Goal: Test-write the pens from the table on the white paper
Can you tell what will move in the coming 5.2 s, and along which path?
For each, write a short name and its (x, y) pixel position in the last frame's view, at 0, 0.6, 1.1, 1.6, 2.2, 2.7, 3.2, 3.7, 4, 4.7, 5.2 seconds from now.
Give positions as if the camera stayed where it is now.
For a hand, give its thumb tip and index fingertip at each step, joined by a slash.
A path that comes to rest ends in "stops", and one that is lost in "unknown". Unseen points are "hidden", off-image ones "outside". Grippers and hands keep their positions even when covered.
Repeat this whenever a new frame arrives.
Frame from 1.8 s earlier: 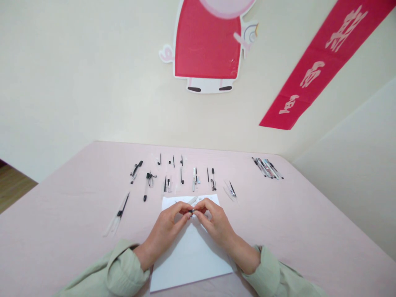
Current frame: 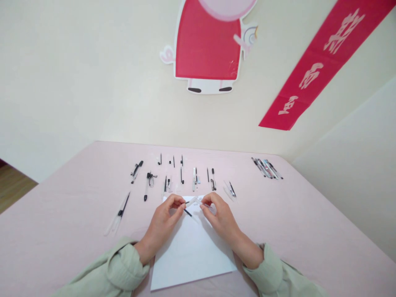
clear pen barrel: (206, 205) (207, 204) (208, 206) (206, 205) (206, 209) (204, 208) (202, 208) (211, 198) (213, 199) (208, 201) (207, 208)
small black pen plunger: (186, 202) (187, 203) (188, 205) (191, 208) (190, 208) (190, 208) (193, 208) hidden hidden hidden hidden
left hand: (185, 204)/(185, 204) (185, 205)/(186, 206) (186, 207)/(187, 208) (188, 211)/(190, 210) (187, 211)/(189, 209) (187, 211)/(187, 209) (188, 212)/(190, 210) (182, 213)/(191, 211) (184, 215)/(187, 217) (186, 213)/(189, 215) (186, 212)/(189, 210)
right hand: (203, 206)/(203, 206) (205, 204)/(198, 199) (203, 207)/(201, 206) (202, 209)/(201, 203) (200, 211)/(201, 209) (200, 210)/(200, 209) (200, 210)/(201, 208) (208, 197)/(209, 198) (214, 193)/(209, 191) (206, 202)/(202, 201) (200, 209)/(199, 214)

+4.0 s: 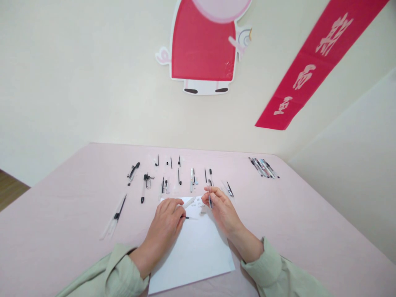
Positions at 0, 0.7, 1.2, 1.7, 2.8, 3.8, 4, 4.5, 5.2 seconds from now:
black ink refill: (187, 218) (186, 216) (186, 210) (185, 214) (180, 216) (205, 182) (201, 185) (191, 197) (188, 202)
clear pen barrel: (210, 200) (206, 202) (204, 209) (204, 202) (167, 196) (176, 210) stops
left hand: (181, 216)/(185, 219) (183, 215)/(187, 216) (183, 213)/(186, 211) (189, 221)/(192, 220) (173, 195)/(173, 195) (184, 208)/(187, 204) (185, 209)/(188, 206) (183, 207)/(187, 203) (183, 208)/(189, 202)
right hand: (211, 193)/(206, 191) (203, 203)/(200, 202) (197, 210)/(197, 215) (204, 201)/(199, 204) (190, 217)/(188, 218) (201, 184)/(197, 188) (197, 188)/(192, 191) (197, 193)/(196, 193) (194, 197)/(195, 199)

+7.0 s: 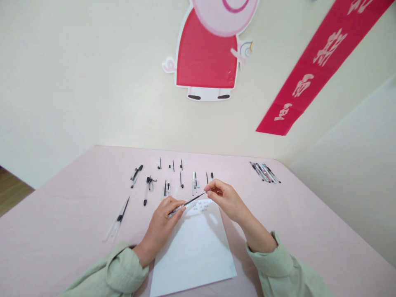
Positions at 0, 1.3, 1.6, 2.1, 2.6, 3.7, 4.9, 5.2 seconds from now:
translucent pen grip section: (191, 206) (191, 206) (192, 205) (213, 188) (212, 189) (201, 198) stops
right hand: (208, 194)/(206, 192) (202, 202)/(194, 199) (197, 207)/(193, 206) (214, 188)/(211, 188) (213, 189)/(209, 188) (203, 199)/(199, 198) (208, 199)/(209, 201) (208, 197)/(209, 201)

